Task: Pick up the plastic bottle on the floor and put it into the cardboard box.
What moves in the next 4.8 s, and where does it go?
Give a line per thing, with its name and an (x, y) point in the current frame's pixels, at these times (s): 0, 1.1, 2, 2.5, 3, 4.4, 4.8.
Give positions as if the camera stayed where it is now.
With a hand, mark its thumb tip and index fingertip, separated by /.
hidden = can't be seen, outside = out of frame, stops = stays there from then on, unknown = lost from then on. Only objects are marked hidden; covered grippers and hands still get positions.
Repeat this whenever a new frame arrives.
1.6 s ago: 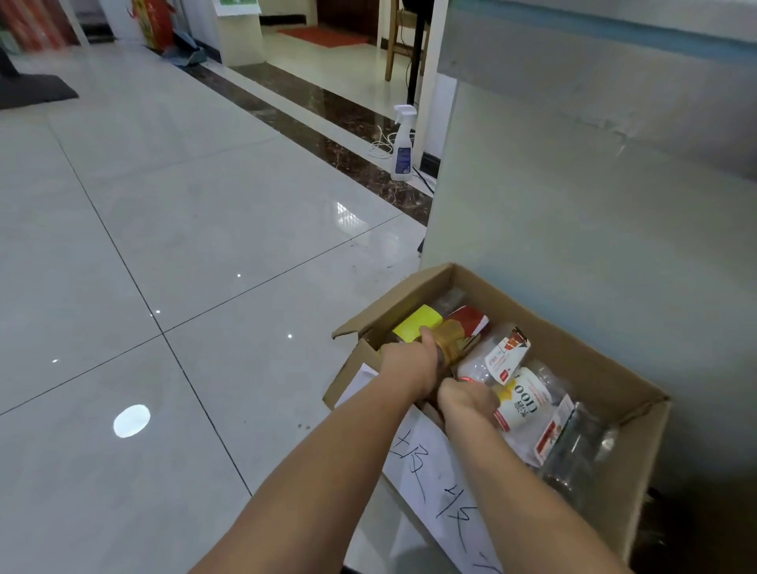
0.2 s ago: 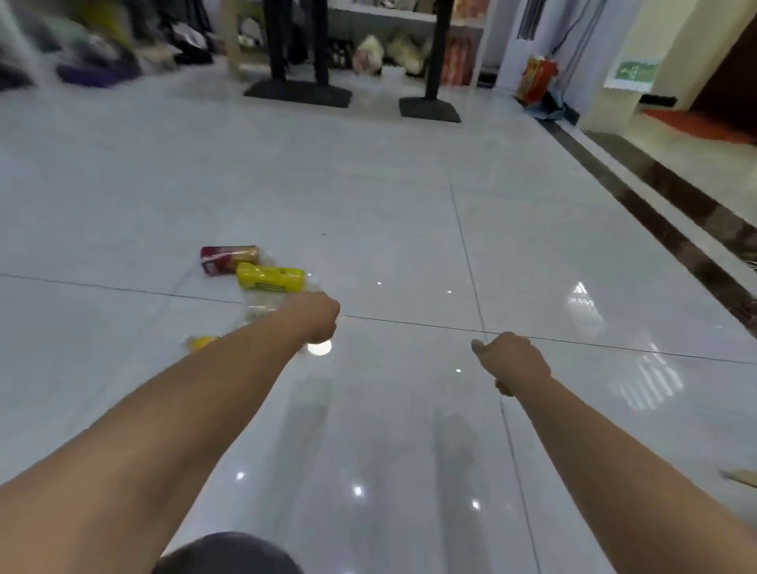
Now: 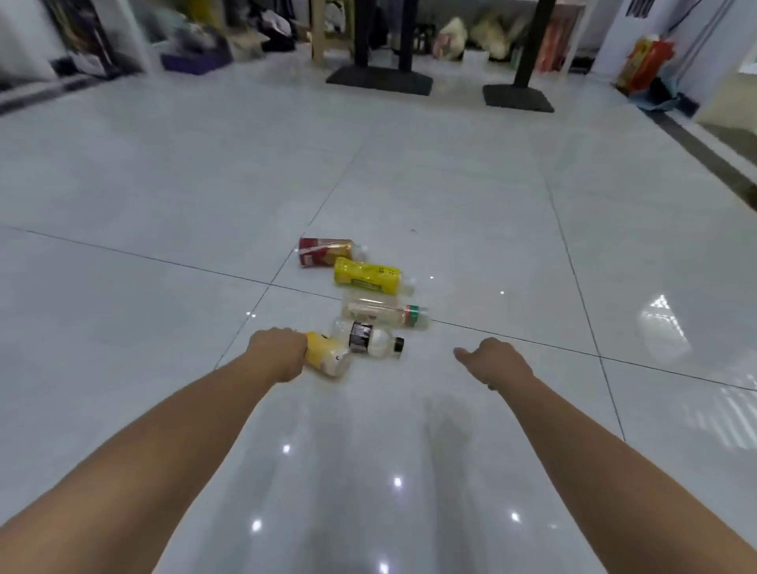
orange-label plastic bottle: (324, 354) (319, 348) (357, 370) outside hidden hidden hidden
clear Pepsi bottle with dark label: (369, 340) (363, 333) (387, 356) outside hidden hidden hidden
left hand: (297, 355)/(298, 342) (287, 373)/(290, 343) (380, 393)/(383, 396) outside unknown
right hand: (457, 349)/(477, 368) (374, 366)/(383, 328) (385, 390)/(395, 383) outside unknown

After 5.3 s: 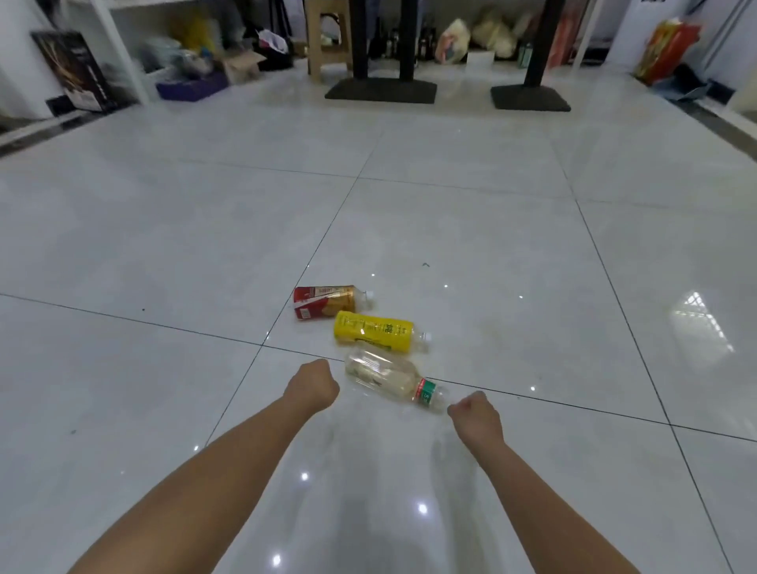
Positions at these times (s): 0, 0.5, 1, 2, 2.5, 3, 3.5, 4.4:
clear bottle with green and red neck band: (392, 378) (400, 378) (409, 414) outside hidden hidden hidden hidden
yellow-label plastic bottle: (378, 333) (381, 332) (379, 349) (595, 486) outside hidden hidden hidden
left hand: (326, 382)/(326, 381) (375, 346)/(390, 309) (382, 363)/(395, 331) outside/(604, 510) unknown
right hand: (452, 410)/(456, 411) (422, 419)/(428, 377) (430, 466)/(451, 442) outside unknown

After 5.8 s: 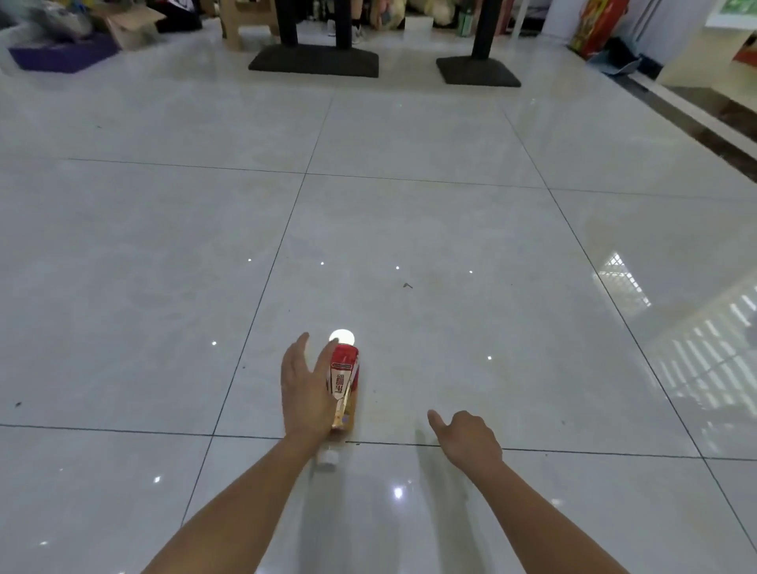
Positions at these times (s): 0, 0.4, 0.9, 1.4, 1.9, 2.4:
red and gold label plastic bottle: (341, 393) (391, 412) outside hidden hidden hidden
left hand: (322, 384)/(328, 340) (382, 450)/(353, 407) outside unknown
right hand: (434, 406)/(452, 439) (496, 445)/(507, 473) outside unknown

